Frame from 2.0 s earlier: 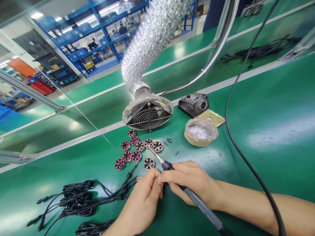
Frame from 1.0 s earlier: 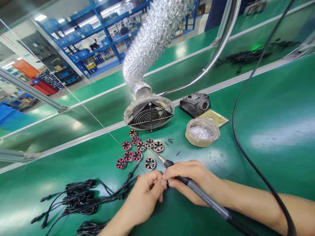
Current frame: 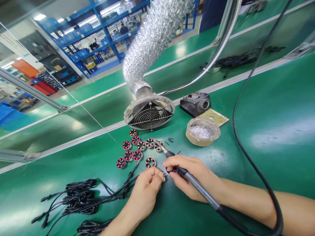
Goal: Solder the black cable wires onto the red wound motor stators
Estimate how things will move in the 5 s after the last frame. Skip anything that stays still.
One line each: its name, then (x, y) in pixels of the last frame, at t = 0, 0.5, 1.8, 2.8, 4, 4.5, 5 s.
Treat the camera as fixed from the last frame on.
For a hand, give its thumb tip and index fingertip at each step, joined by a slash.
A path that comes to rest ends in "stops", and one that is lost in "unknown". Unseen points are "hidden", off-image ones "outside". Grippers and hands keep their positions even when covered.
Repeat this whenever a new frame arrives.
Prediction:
grey soldering iron: (192, 179) (230, 176) (238, 183) (185, 184) (182, 192) (186, 182) (182, 188)
red wound motor stator: (170, 170) (172, 168) (172, 168) (171, 174) hidden (193, 217) (193, 217)
red wound motor stator: (150, 163) (150, 163) (150, 163) (150, 163) (150, 163) (166, 174) (167, 181)
thin silver solder wire: (94, 119) (96, 123) (97, 124) (92, 110) (106, 109) (107, 104) (105, 109)
left hand: (167, 169)/(162, 181) (169, 169)/(164, 183) (169, 171)/(164, 184) (164, 175)/(159, 185) (159, 209)/(168, 186) (149, 172)/(156, 182) (157, 167)/(153, 177)
right hand: (174, 170)/(164, 168) (197, 177)/(189, 179) (200, 177)/(193, 181) (174, 176)/(163, 176) (172, 180)/(161, 182) (171, 182)/(165, 173) (172, 185)/(162, 177)

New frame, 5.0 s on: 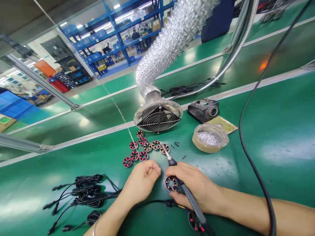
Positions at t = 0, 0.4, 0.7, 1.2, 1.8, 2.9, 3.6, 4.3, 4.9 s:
grey soldering iron: (187, 191) (188, 192) (187, 192) (187, 191) (189, 189) (199, 181) (201, 188) hidden hidden
bundled black cable: (90, 201) (90, 201) (90, 201) (90, 201) hidden (85, 209) (80, 211) (95, 199) (89, 202)
thin silver solder wire: (118, 109) (110, 118) (115, 110) (109, 115) (121, 114) (129, 108) (115, 101) (141, 105) (120, 100)
left hand: (163, 169)/(158, 178) (163, 171)/(158, 178) (166, 180)/(160, 186) (167, 179)/(160, 185) (131, 171)/(130, 181) (146, 187)/(146, 193) (169, 181)/(164, 198) (176, 191)/(173, 194) (175, 204)/(171, 219)
right hand: (176, 188)/(167, 178) (179, 187)/(169, 179) (179, 186)/(169, 179) (179, 186)/(169, 178) (176, 181)/(167, 177) (179, 180)/(174, 167) (176, 182)/(172, 174) unknown

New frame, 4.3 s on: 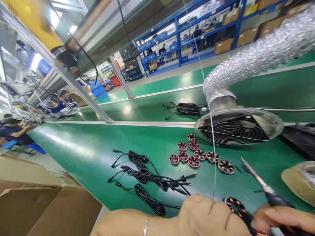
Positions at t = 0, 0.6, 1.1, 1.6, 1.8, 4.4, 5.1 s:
grey soldering iron: hidden hidden outside outside outside (272, 233) (269, 229)
thin silver solder wire: (209, 108) (190, 98) (190, 106) (186, 100) (193, 95) hidden (177, 103)
left hand: (243, 227)/(231, 226) outside (264, 228)/(227, 213) (233, 217)/(222, 210) (222, 218)/(227, 213) unknown

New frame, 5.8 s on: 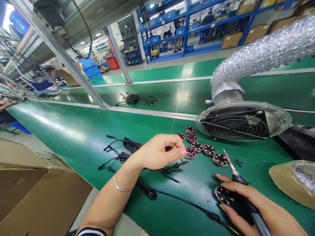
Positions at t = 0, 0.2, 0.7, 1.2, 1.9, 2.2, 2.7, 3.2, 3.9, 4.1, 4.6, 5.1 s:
grey soldering iron: (252, 210) (249, 209) (235, 208) (247, 217) (270, 223) (290, 230) outside outside outside outside (273, 230) (269, 225)
red wound motor stator: (225, 195) (222, 195) (223, 197) (232, 199) (238, 200) (247, 202) (249, 198) stops
thin silver solder wire: (179, 102) (177, 102) (188, 104) (197, 106) (187, 88) (186, 91) (182, 96) (182, 97) (181, 96) (182, 95) (178, 95) (179, 90)
right hand: (224, 200)/(220, 184) (222, 201)/(219, 185) (218, 204)/(215, 184) (225, 206)/(220, 187) (240, 192)/(232, 193) (251, 192)/(238, 182) (282, 212)/(269, 207) (284, 219)/(269, 210) (289, 224)/(273, 214) (277, 214)/(268, 194) (234, 193)/(223, 192) (233, 195)/(221, 192)

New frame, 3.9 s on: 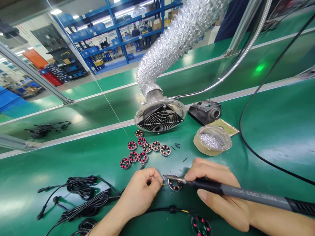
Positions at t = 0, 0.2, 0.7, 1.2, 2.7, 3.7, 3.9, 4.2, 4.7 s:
grey soldering iron: (234, 191) (230, 194) (196, 197) (193, 195) (233, 194) (222, 199) (212, 199) (194, 203) (193, 203)
thin silver solder wire: (111, 108) (111, 108) (106, 109) (105, 104) (106, 106) (107, 108) (106, 108) (107, 107) (104, 106)
right hand: (199, 187)/(190, 186) (192, 183)/(181, 173) (172, 181)/(165, 187) (172, 183)/(162, 187) (198, 190)/(190, 190) (189, 179)/(178, 169) (182, 179)/(174, 181) (171, 182)/(163, 188) (173, 189)/(161, 191)

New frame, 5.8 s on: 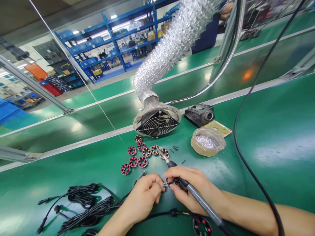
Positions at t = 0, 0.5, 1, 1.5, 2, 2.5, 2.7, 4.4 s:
grey soldering iron: (193, 191) (234, 189) (231, 190) (248, 189) (274, 180) (224, 198) (191, 194) (200, 196)
red wound motor stator: (170, 182) (172, 182) (172, 182) (172, 182) (172, 182) (172, 182) (168, 182) (188, 188)
bundled black cable: (91, 213) (93, 213) (95, 212) (93, 213) (91, 215) (87, 219) (88, 218) outside
left hand: (167, 180)/(161, 191) (168, 180)/(162, 191) (167, 180)/(161, 192) (166, 182)/(162, 192) (166, 181)/(162, 192) (162, 185)/(159, 193) (163, 186)/(160, 192) outside/(95, 230)
right hand: (175, 182)/(165, 181) (199, 190)/(190, 188) (199, 191)/(189, 191) (209, 186)/(198, 182) (223, 163)/(212, 155) (195, 177)/(186, 178) (173, 184)/(164, 184) (185, 193)/(174, 187)

